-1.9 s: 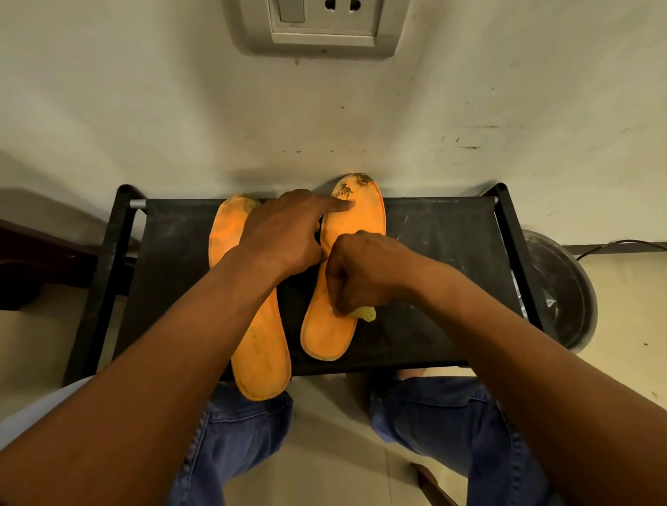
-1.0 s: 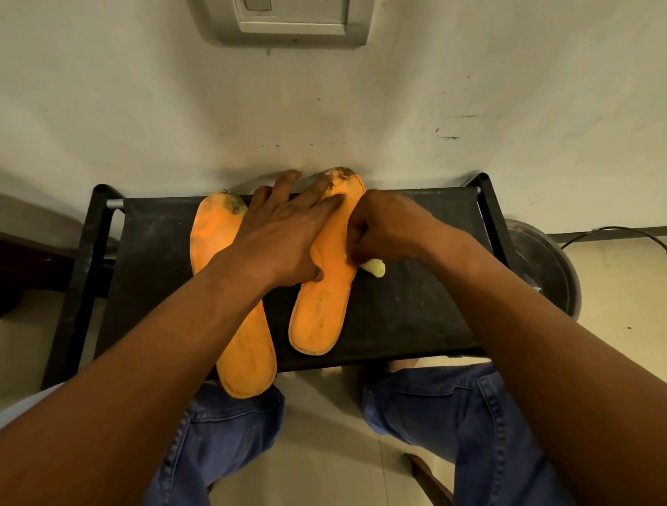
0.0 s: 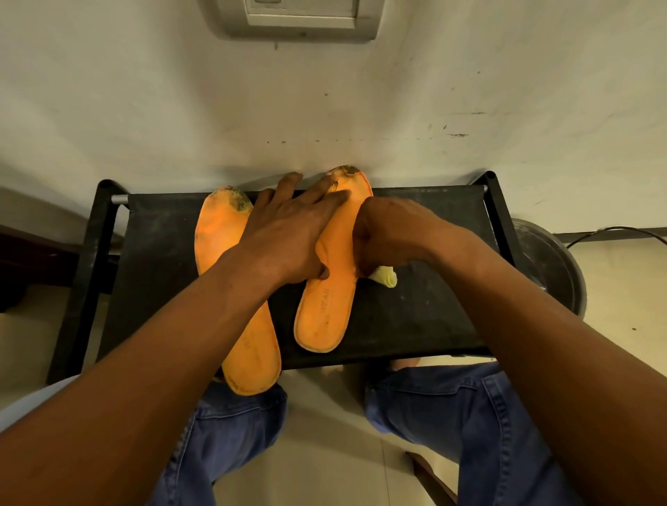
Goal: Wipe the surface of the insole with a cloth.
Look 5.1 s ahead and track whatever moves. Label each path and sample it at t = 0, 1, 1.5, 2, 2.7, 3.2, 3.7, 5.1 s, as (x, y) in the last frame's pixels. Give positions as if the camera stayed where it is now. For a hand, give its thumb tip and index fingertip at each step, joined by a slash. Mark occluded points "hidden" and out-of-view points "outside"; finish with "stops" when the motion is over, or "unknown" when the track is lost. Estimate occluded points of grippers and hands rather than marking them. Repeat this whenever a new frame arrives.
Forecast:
small yellow cloth: (384, 275) (367, 279) (364, 293) (351, 303) (330, 316) (313, 326) (323, 291) (335, 323)
left hand: (330, 271)/(346, 183) (330, 272)/(347, 184) (324, 288)/(343, 189) (320, 290)/(341, 190) (310, 276)/(341, 189) (309, 275)/(340, 190) (308, 265)/(340, 194) (313, 308)/(340, 195)
right hand: (359, 262)/(366, 247) (343, 259)/(344, 246) (337, 269)/(336, 262) (331, 281)/(333, 273) (320, 320)/(320, 316) (298, 329)/(296, 330) (307, 286)/(318, 285) (317, 339)/(317, 329)

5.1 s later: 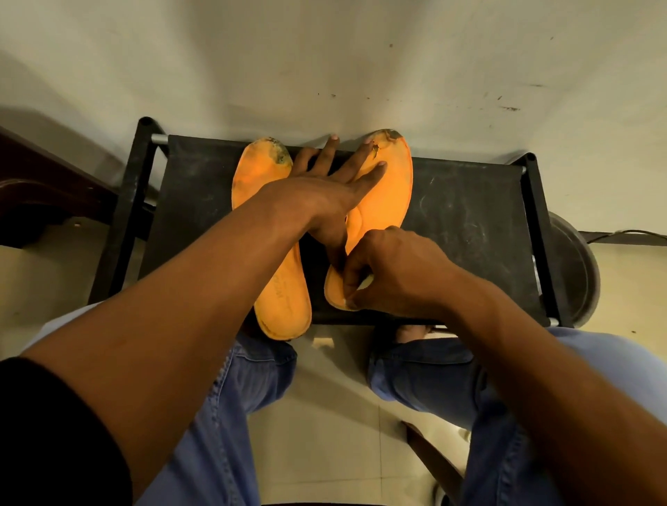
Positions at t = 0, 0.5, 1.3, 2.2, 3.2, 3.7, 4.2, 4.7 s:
small yellow cloth: (365, 283) (367, 288) (376, 298) (390, 296) (386, 274) (385, 264) hidden hidden
left hand: (341, 268)/(380, 160) (340, 268)/(379, 160) (344, 271)/(380, 159) (350, 278)/(381, 159) stops
right hand: (347, 295)/(347, 287) (349, 300)/(349, 294) (351, 300)/(346, 289) (365, 275)/(367, 254) (353, 253)/(359, 238) (355, 231)/(361, 214) (362, 203)/(367, 200) (386, 193)/(385, 194)

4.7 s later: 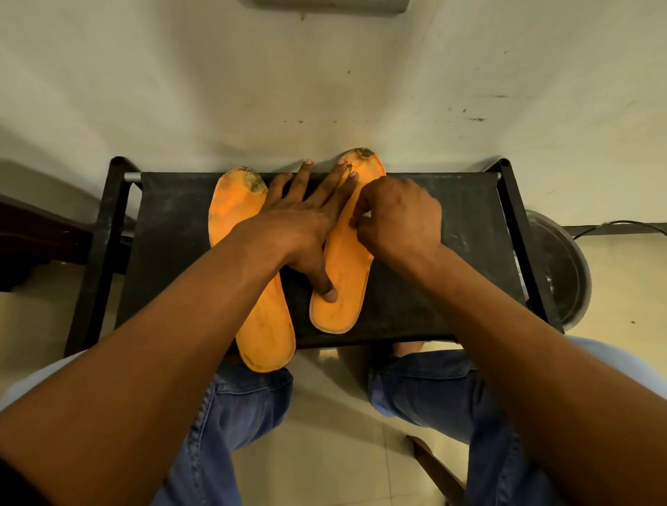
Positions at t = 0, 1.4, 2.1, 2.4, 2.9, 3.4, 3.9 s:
orange insole with brown underside: (347, 241) (350, 242) (328, 231) (338, 233) (345, 270) stops
small yellow cloth: hidden (383, 191) (368, 170) (398, 159) (383, 195) (366, 198) (349, 217)
left hand: (334, 297)/(353, 170) (359, 159)/(350, 187) (342, 140)/(346, 174) (337, 160)/(349, 167) (333, 205)/(343, 189) (333, 257)/(351, 173) (332, 258)/(346, 174)
right hand: (362, 211)/(362, 211) (379, 164)/(384, 170) (368, 137)/(359, 154) (391, 129)/(393, 144) (374, 183)/(377, 173) (357, 202)/(354, 196) (350, 217)/(351, 210)

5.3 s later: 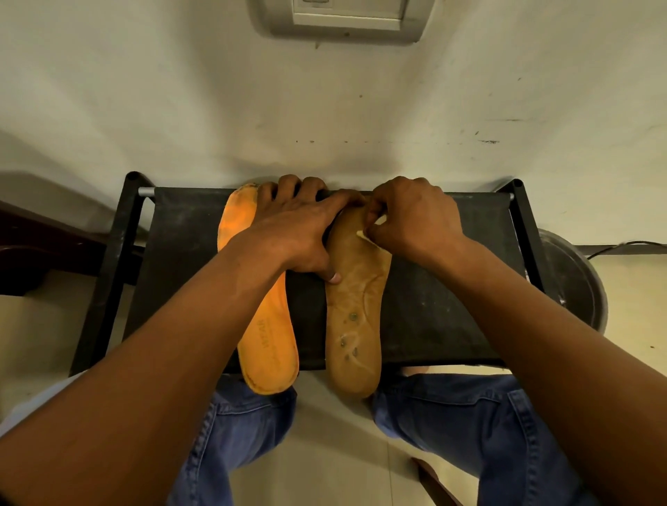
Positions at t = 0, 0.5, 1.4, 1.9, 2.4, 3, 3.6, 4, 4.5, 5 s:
small yellow cloth: (371, 230) (369, 229) (364, 224) (366, 219) (366, 221) (365, 233) (374, 262) (379, 263) (372, 279) (363, 299)
right hand: (370, 223)/(372, 215) (366, 227)/(367, 224) (360, 220)/(361, 218) (362, 214)/(363, 212) (365, 218)/(368, 213) (369, 230)/(369, 222) (364, 244)/(365, 239) (371, 241)/(374, 231) (361, 252)/(366, 239) (340, 266)/(345, 248)

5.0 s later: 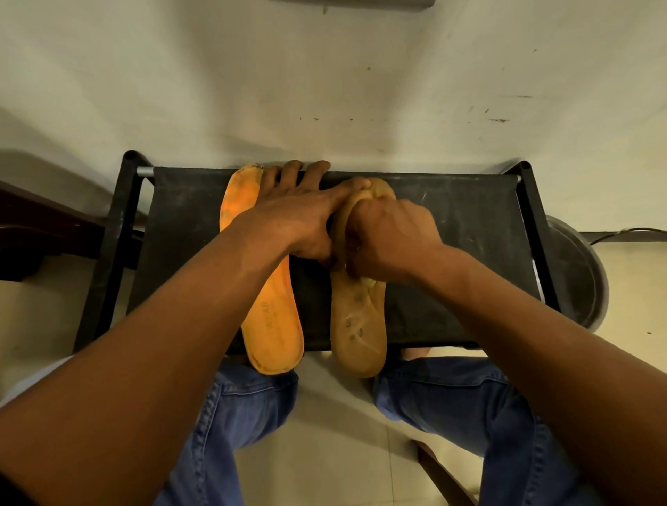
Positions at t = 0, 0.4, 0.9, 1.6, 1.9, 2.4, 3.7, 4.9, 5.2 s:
small yellow cloth: (368, 282) (363, 289) (373, 275) (362, 292) hidden hidden (385, 298) (384, 256) (389, 315)
left hand: (340, 263)/(366, 171) (339, 290)/(364, 176) (337, 295)/(362, 178) (338, 295)/(363, 178) (337, 294)/(360, 179) (336, 294)/(359, 181) (339, 295)/(364, 176) (365, 306)/(377, 191) (366, 309)/(378, 192)
right hand: (345, 248)/(350, 230) (339, 270)/(341, 260) (353, 256)/(353, 236) (340, 264)/(342, 244) (361, 225)/(352, 218) (358, 229)/(358, 222) (368, 270)/(372, 253) (371, 265)/(374, 257) (368, 296)/(373, 277)

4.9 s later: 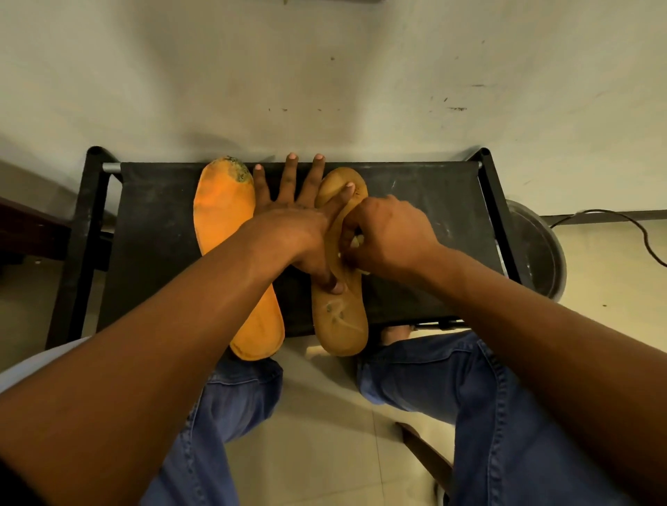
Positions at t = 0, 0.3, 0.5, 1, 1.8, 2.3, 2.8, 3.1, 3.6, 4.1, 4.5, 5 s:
small yellow cloth: (357, 242) (366, 298) (359, 252) (357, 252) (358, 294) (359, 289) (360, 289) (364, 280) (363, 283) (366, 291) (371, 263) (377, 230)
left hand: (342, 291)/(348, 179) (343, 293)/(349, 181) (340, 293)/(347, 181) (340, 293)/(347, 182) (339, 293)/(348, 181) (342, 292)/(349, 180) (342, 291)/(349, 180) (341, 292)/(348, 180) (342, 290)/(349, 178) (338, 289)/(348, 178) (342, 290)/(349, 178) (325, 206)/(310, 170)
right hand: (346, 251)/(348, 244) (344, 281)/(348, 263) (353, 238)/(356, 231) (349, 241)/(354, 233) (340, 271)/(348, 256) (340, 265)/(351, 245) (341, 264)/(351, 249) (346, 254)/(356, 246) (343, 260)/(352, 246) (336, 267)/(350, 249) (356, 236)/(356, 228) (363, 222)/(370, 212)

